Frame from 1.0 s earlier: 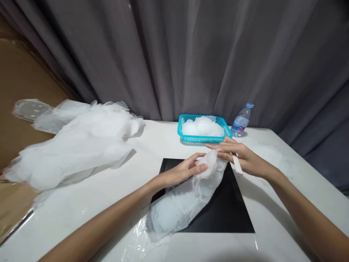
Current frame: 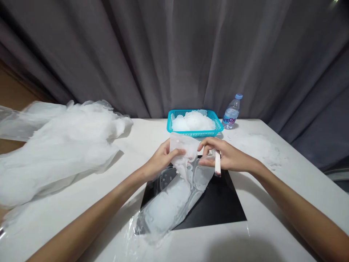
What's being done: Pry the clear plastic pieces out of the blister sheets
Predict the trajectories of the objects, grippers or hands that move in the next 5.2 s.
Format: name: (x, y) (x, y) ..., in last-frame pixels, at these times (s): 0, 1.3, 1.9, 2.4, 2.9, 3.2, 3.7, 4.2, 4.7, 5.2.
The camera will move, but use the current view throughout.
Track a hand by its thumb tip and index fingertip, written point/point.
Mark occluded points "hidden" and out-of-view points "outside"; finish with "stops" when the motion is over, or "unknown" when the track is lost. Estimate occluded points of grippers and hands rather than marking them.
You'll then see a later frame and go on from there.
translucent plastic blister sheet: (176, 186) (178, 193) (179, 188) (174, 185) (177, 207) (191, 196) (193, 196) stops
white stick-shaped prying tool: (218, 162) (210, 178) (220, 171) (216, 178) (306, 210) (210, 173) (205, 169) (207, 174) (205, 176) (203, 172)
left hand: (189, 151)/(185, 146) (200, 171)/(197, 164) (192, 156)/(191, 159) (166, 151)/(172, 147) (71, 227)/(89, 215) (177, 151)/(173, 151) (203, 184)/(204, 152) (201, 181)/(201, 182) (202, 179)/(199, 180) (202, 173)/(198, 178)
right hand: (199, 163)/(201, 155) (199, 174)/(206, 173) (203, 172)/(204, 170) (210, 175)/(217, 178) (243, 196)/(262, 212) (209, 168)/(203, 176) (207, 161)/(202, 168) (201, 184)/(204, 174) (204, 180)/(206, 179) (200, 175)/(203, 175)

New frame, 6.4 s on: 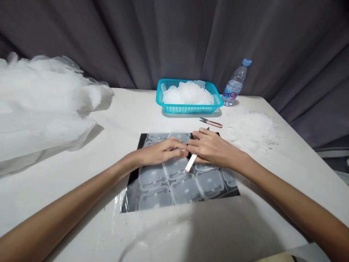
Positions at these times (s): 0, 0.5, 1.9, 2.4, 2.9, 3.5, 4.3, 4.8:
translucent plastic blister sheet: (183, 177) (182, 176) (180, 183) (180, 186) (178, 186) (180, 183) (172, 175) (172, 174)
white stick-shaped prying tool: (191, 162) (193, 158) (195, 176) (198, 187) (197, 186) (203, 167) (206, 138) (206, 133)
left hand: (186, 153)/(187, 159) (182, 155)/(178, 164) (194, 173)/(191, 179) (192, 183)/(191, 187) (189, 183)/(187, 189) (184, 183)/(192, 166) (187, 176)/(193, 165) (186, 179)/(199, 163)
right hand: (186, 157)/(186, 151) (192, 154)/(198, 149) (195, 175)/(193, 177) (196, 189)/(195, 185) (195, 188)/(195, 186) (202, 173)/(196, 159) (200, 128)/(201, 124) (213, 124)/(212, 126)

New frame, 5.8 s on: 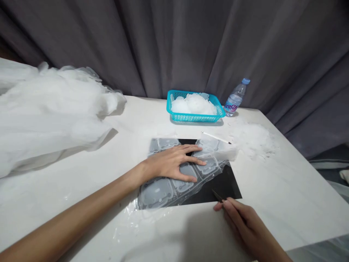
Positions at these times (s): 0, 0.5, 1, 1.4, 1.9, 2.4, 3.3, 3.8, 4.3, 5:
pink thread snips: (221, 199) (218, 197) (215, 195) (209, 193) (209, 195) (208, 188) (206, 185) (203, 184) (201, 180) (196, 177)
left hand: (196, 181)/(205, 163) (195, 182)/(204, 163) (195, 182)/(204, 163) (196, 182)/(204, 163) (196, 184)/(205, 162) (196, 184)/(206, 161) (196, 186)/(210, 158) (196, 185)/(208, 153) (196, 187)/(210, 152) unknown
right hand: (224, 201)/(216, 212) (214, 183)/(209, 200) (212, 180)/(210, 198) (204, 176)/(202, 190) (207, 180)/(202, 191) (205, 180)/(204, 190) (205, 175)/(202, 188) (202, 176)/(202, 186) (201, 172)/(201, 183) (198, 170)/(198, 179)

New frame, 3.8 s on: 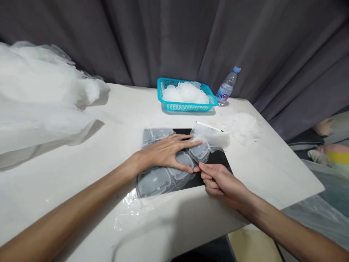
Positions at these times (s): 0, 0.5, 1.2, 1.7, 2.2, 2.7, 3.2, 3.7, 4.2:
translucent plastic blister sheet: (172, 168) (171, 168) (171, 168) (170, 168) (170, 169) (170, 168) (164, 168) (161, 170) (155, 170)
smaller translucent blister sheet section: hidden hidden hidden hidden hidden hidden (207, 145) (203, 142) (208, 160)
pink thread snips: (201, 167) (199, 164) (196, 161) (192, 156) (193, 160) (189, 156) (198, 166) (221, 151) (224, 161)
right hand: (199, 162)/(198, 172) (197, 159)/(196, 170) (194, 156)/(193, 166) (189, 152)/(191, 162) (191, 156)/(192, 166) (186, 152)/(190, 160) (197, 160)/(197, 170) (216, 153)/(218, 150) (216, 169)/(218, 171)

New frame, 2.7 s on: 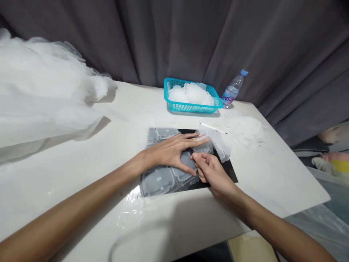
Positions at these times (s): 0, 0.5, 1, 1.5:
translucent plastic blister sheet: (173, 167) (168, 167) (166, 169) (159, 168)
smaller translucent blister sheet section: hidden (212, 147) (208, 143) (213, 162)
pink thread snips: (194, 156) (202, 167) (226, 153) (229, 163)
left hand: (196, 176)/(210, 139) (196, 176)/(209, 139) (190, 177)/(192, 141) (167, 126)/(153, 128)
right hand: (192, 153)/(194, 160) (201, 161)/(200, 171) (221, 155)/(222, 151) (221, 171)/(223, 173)

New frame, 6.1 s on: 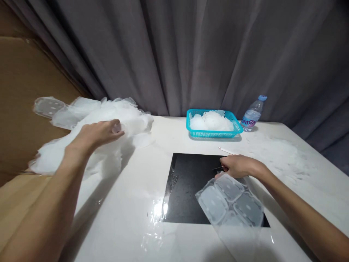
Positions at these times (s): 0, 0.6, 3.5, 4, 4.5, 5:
translucent plastic blister sheet: (112, 149) (113, 139) (105, 141) hidden hidden hidden
smaller translucent blister sheet section: (232, 207) (232, 212) (234, 211) (219, 197) (225, 181) (205, 195)
pink thread snips: (220, 169) (221, 175) (219, 173) (215, 145) stops
left hand: (124, 132)/(120, 128) (100, 114)/(102, 108) unknown
right hand: (221, 176)/(227, 174) (224, 187)/(228, 179) (228, 177)/(223, 174) (217, 154)/(208, 154) unknown

